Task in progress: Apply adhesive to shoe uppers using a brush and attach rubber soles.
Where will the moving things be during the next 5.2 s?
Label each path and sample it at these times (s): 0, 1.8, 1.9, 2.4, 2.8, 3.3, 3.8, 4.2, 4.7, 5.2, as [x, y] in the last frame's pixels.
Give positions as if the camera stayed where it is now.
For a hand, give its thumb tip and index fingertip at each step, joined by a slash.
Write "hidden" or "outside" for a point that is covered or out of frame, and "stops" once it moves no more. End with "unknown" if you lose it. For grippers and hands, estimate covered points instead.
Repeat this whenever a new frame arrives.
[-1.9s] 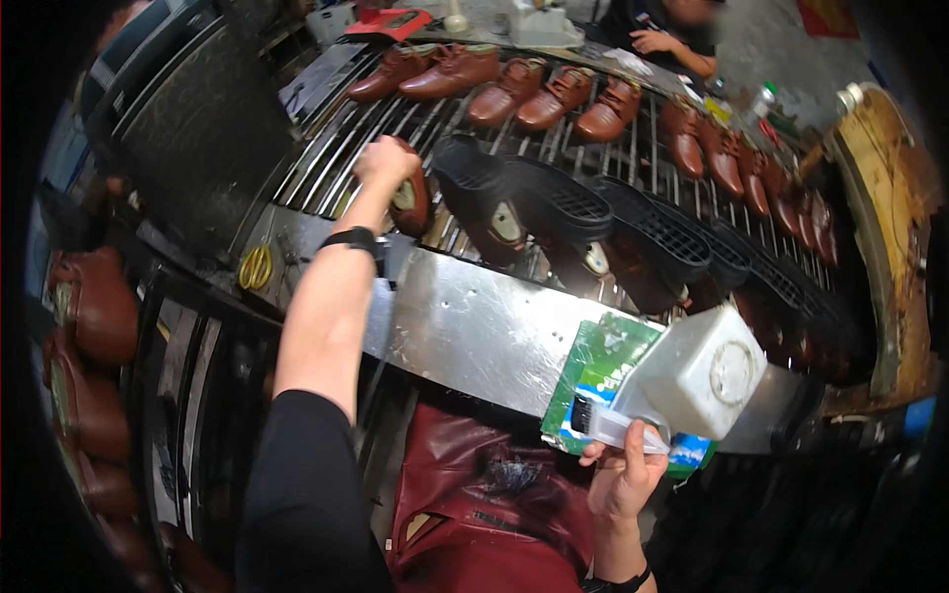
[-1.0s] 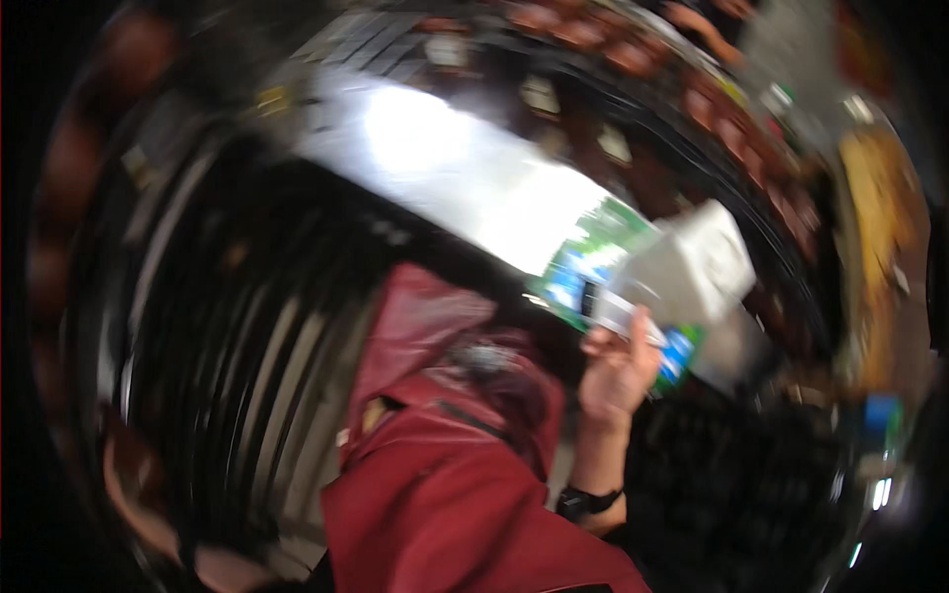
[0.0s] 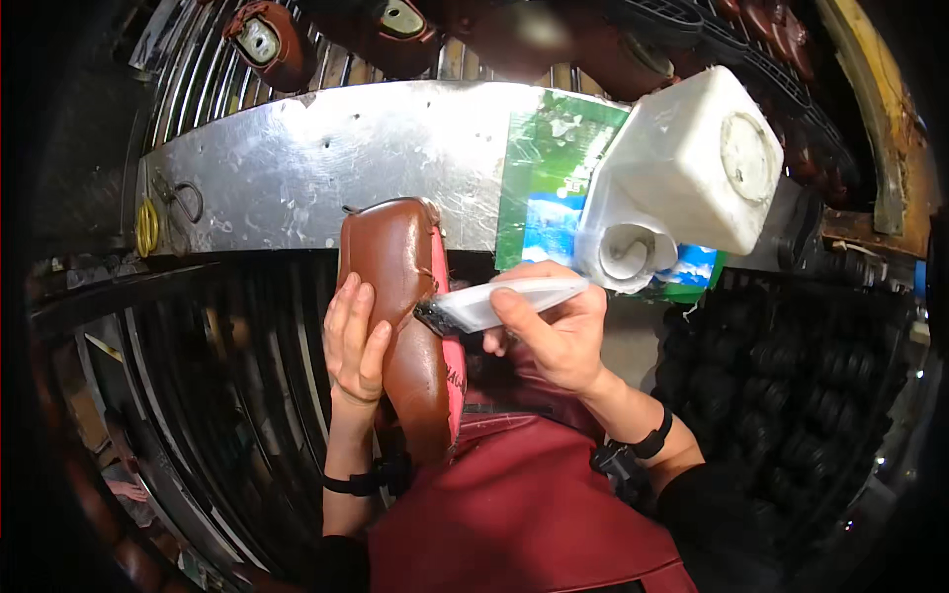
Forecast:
white-handled glue brush: [501, 304] [593, 312] [561, 240] [645, 273] [621, 273] [571, 418] [551, 428] [570, 461] [621, 473] [576, 271]
brown leather shoe upper: [402, 319] [392, 203] [383, 154] [412, 296] [454, 340] [433, 331] [431, 337] [420, 307] [412, 291] [291, 189]
left hand: [385, 322]/[380, 318] [386, 251]/[373, 169] [373, 247]/[364, 159] [370, 354]/[352, 283] [401, 393]/[403, 320] [378, 360]/[394, 295] [376, 354]/[394, 293] [363, 305]/[386, 268] [386, 318]/[394, 279] [233, 183]/[234, 164]
right hand: [510, 291]/[503, 286] [580, 359]/[576, 315] [548, 258]/[544, 224] [643, 262]/[633, 261] [651, 253]/[626, 259] [574, 422]/[567, 408] [551, 431]/[546, 421] [554, 473]/[558, 449] [605, 494]/[592, 462] [600, 253]/[576, 264]

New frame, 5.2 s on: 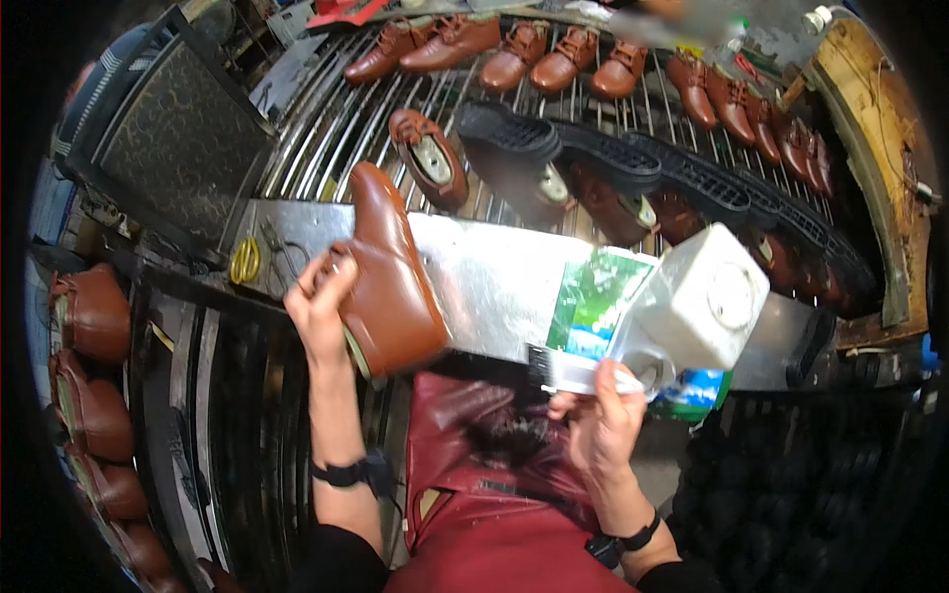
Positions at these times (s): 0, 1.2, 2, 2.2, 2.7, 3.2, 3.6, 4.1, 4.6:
white-handled glue brush: [590, 375] [584, 377] [617, 392] [536, 394] [527, 382] [556, 456] [563, 496] [589, 342] [648, 385]
brown leather shoe upper: [385, 282] [380, 164] stops
brown leather shoe upper: hidden outside [451, 408] [456, 390] [449, 402] [465, 426] [477, 399] [450, 258] [491, 397]
left hand: [344, 263]/[344, 248] [243, 579]/[231, 574] [417, 406]/[419, 379] [437, 401]/[436, 388] [439, 402]/[436, 383] [460, 398]/[449, 365] [465, 366]/[455, 315] [442, 328]/[424, 244] [436, 426]/[436, 376]
right hand: [609, 362]/[591, 370] [615, 364]/[600, 361] [641, 381]/[624, 383] [544, 384]/[538, 383] [529, 376]/[527, 377] [553, 454]/[549, 452] [552, 511]/[554, 489] [578, 347]/[584, 330] [661, 372]/[649, 377]

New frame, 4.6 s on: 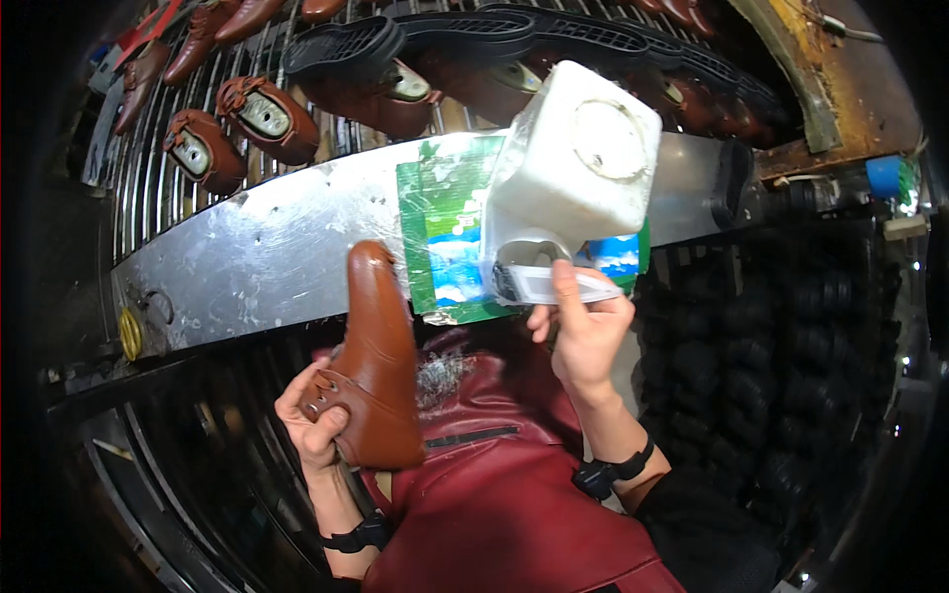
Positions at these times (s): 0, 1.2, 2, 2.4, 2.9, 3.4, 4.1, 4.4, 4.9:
white-handled glue brush: [552, 285] [492, 496] [397, 324] [479, 275] [491, 225] [500, 273] [545, 286] [455, 335] [375, 237]
brown leather shoe upper: [371, 363] [349, 368] [271, 320] [166, 173] [191, 159] stops
brown leather shoe upper: hidden hidden hidden hidden hidden outside [296, 401] [351, 375] [349, 381]
left hand: [341, 412]/[323, 357] [289, 378]/[304, 341] [226, 349]/[219, 314] [157, 153]/[143, 158] [235, 468]/[239, 470] outside [364, 416]/[311, 363] [337, 382]/[325, 374] [337, 384]/[329, 376]
right hand: [562, 266]/[551, 275] [479, 508]/[480, 490] [419, 291]/[404, 311] [506, 250]/[491, 270] [522, 224]/[504, 192] [533, 258]/[512, 253] [549, 273]/[541, 280] [468, 317]/[457, 318] [355, 228]/[361, 237]

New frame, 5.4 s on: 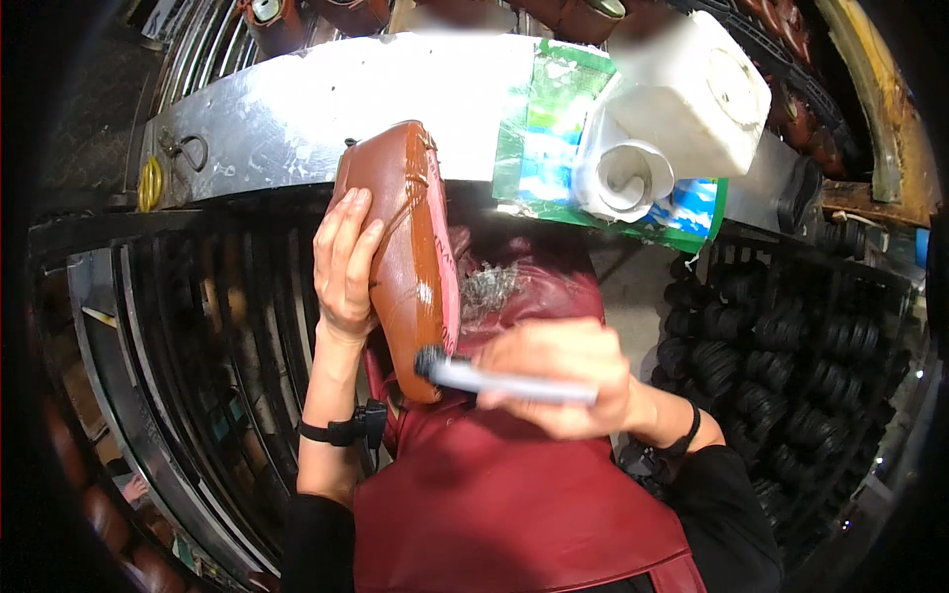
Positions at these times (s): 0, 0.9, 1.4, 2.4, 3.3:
white-handled glue brush: [504, 381] [598, 228] [669, 208] [535, 389] [600, 187]
brown leather shoe upper: [400, 255] [391, 172] [385, 155] [421, 231] [397, 212]
left hand: [385, 244]/[376, 218] [379, 182]/[375, 96] [329, 234]/[317, 155] [360, 227]/[384, 198] [368, 230]/[393, 176]
right hand: [492, 396]/[488, 376] [577, 261]/[568, 212] [676, 199]/[668, 195] [516, 402]/[525, 387] [590, 206]/[560, 158]

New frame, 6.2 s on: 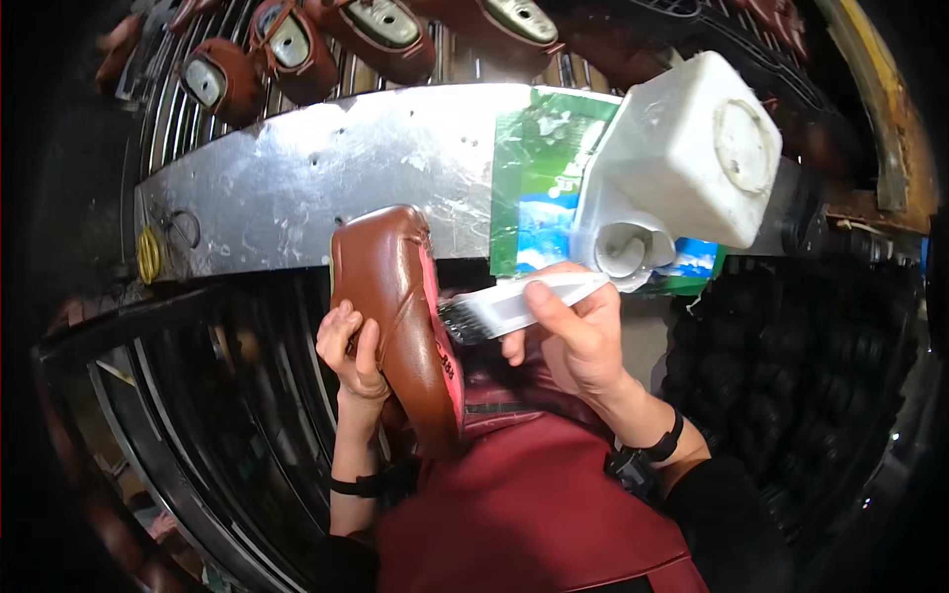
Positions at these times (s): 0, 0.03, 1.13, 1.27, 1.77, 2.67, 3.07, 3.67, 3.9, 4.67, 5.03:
white-handled glue brush: [519, 305] [506, 310] [543, 389] [560, 451] [606, 313] [641, 284] [595, 360] [555, 460] [589, 483] [560, 276] [587, 243]
brown leather shoe upper: [397, 326] [395, 328] [413, 314] [411, 311] [387, 196] [423, 331] [427, 347] [405, 315] [394, 302] [203, 201] [204, 103]
left hand: [372, 326]/[365, 322] [370, 324]/[363, 322] [386, 313]/[363, 279] [391, 310]/[361, 266] [328, 267]/[324, 161] [384, 396]/[370, 328] [381, 394]/[399, 340] [342, 336]/[364, 288] [328, 331]/[359, 291] [156, 213]/[156, 188] [191, 72]/[175, 77]
right hand: [546, 284]/[530, 285] [526, 292]/[513, 291] [546, 405]/[530, 384] [544, 458]/[544, 444] [599, 374]/[584, 292] [679, 258]/[653, 265] [604, 349]/[591, 351] [535, 470]/[544, 455] [571, 496]/[566, 481] [591, 251]/[564, 268] [626, 222]/[598, 234]

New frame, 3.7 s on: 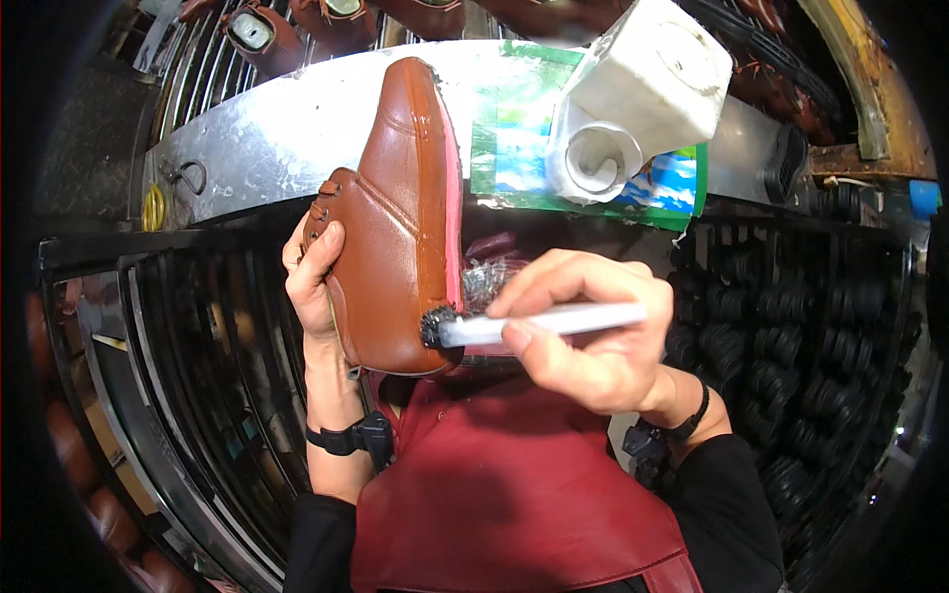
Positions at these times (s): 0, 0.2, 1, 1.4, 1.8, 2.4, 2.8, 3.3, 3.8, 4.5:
white-handled glue brush: [531, 323] [567, 330] [531, 159] [555, 133] [587, 156] [666, 194] [615, 184] [476, 158] [480, 238] [548, 344]
brown leather shoe upper: [393, 230] [383, 215] [221, 126] [222, 72] [233, 49] stops
brown leather shoe upper: hidden hidden hidden hidden hidden [76, 247] [342, 285] [390, 246] [389, 247] [410, 242]
left hand: [329, 222]/[355, 189] [317, 216]/[350, 186] [181, 125]/[183, 110] [214, 42]/[198, 48] unknown
right hand: [509, 334]/[518, 317] [550, 357]/[539, 318] [557, 134]/[535, 155] [587, 110]/[565, 129] [630, 140]/[605, 140] [636, 182]/[634, 175] [628, 171]/[612, 178] [471, 143]/[469, 147] [482, 240]/[478, 234] [525, 356]/[526, 328]

